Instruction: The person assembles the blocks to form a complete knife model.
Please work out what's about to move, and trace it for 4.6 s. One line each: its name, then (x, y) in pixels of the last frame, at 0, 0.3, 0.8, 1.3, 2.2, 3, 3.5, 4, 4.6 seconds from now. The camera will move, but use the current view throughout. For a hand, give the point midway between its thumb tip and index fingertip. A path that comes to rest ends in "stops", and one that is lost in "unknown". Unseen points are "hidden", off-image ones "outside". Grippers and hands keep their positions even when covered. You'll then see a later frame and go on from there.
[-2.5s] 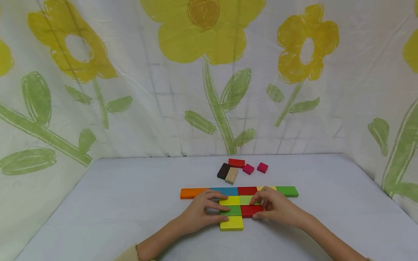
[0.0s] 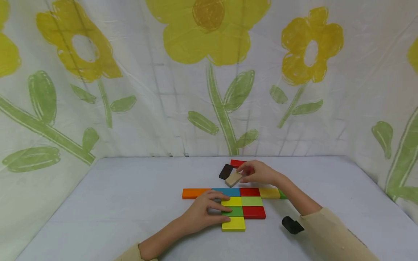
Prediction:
natural wood rectangular block: (234, 178) (234, 178) (233, 179) (234, 179) (239, 182) (250, 192) (254, 204) (256, 214) (257, 221)
right hand: (236, 178) (233, 178) (231, 179) (232, 180) (237, 182) (247, 193) (252, 204) (253, 216) (254, 222)

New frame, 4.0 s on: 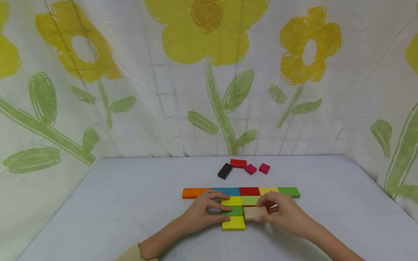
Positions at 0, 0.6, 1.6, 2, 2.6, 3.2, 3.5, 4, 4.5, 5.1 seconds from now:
natural wood rectangular block: (255, 213) (257, 220) stops
right hand: (253, 215) (254, 221) (253, 223) (252, 222) (253, 221) (254, 211) (250, 203) (243, 185) (237, 171) (236, 160)

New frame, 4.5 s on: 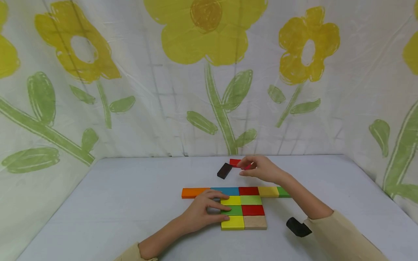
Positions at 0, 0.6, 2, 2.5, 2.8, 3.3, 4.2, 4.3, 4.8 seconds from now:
red rectangular block: (237, 163) (237, 163) (237, 163) (238, 162) (238, 159) (239, 160) (249, 171) (251, 173) (257, 183)
right hand: (237, 171) (235, 160) (232, 163) (233, 161) (234, 159) (234, 159) (244, 172) (245, 174) (251, 185)

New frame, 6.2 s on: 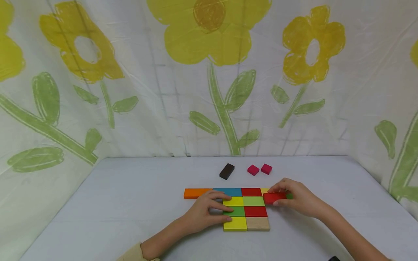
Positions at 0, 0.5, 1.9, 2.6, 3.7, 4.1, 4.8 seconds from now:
right hand: (268, 199) (268, 201) (267, 203) (267, 203) (247, 180) (234, 170) (224, 168)

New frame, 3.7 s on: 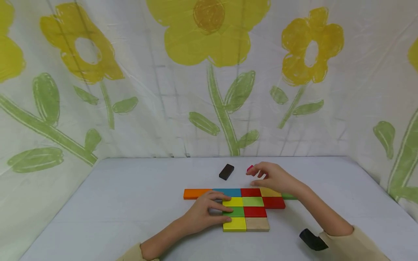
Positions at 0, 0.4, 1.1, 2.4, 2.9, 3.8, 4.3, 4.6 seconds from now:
dark brown rectangular block: (227, 172) (227, 172) (227, 172) (229, 174) (232, 173) (243, 179) (255, 185) (261, 189)
right hand: (246, 181) (234, 170) (224, 168) (224, 175) (228, 174) (239, 182) (251, 188) (257, 192)

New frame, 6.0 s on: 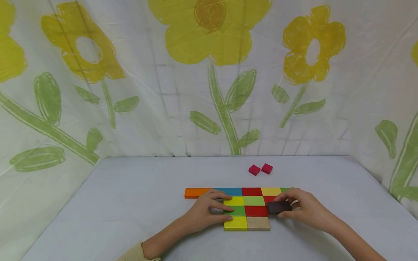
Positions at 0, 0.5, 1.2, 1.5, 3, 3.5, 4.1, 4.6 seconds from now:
right hand: (276, 210) (275, 212) (273, 213) (274, 213) (272, 179) (269, 168) (265, 167) (264, 169)

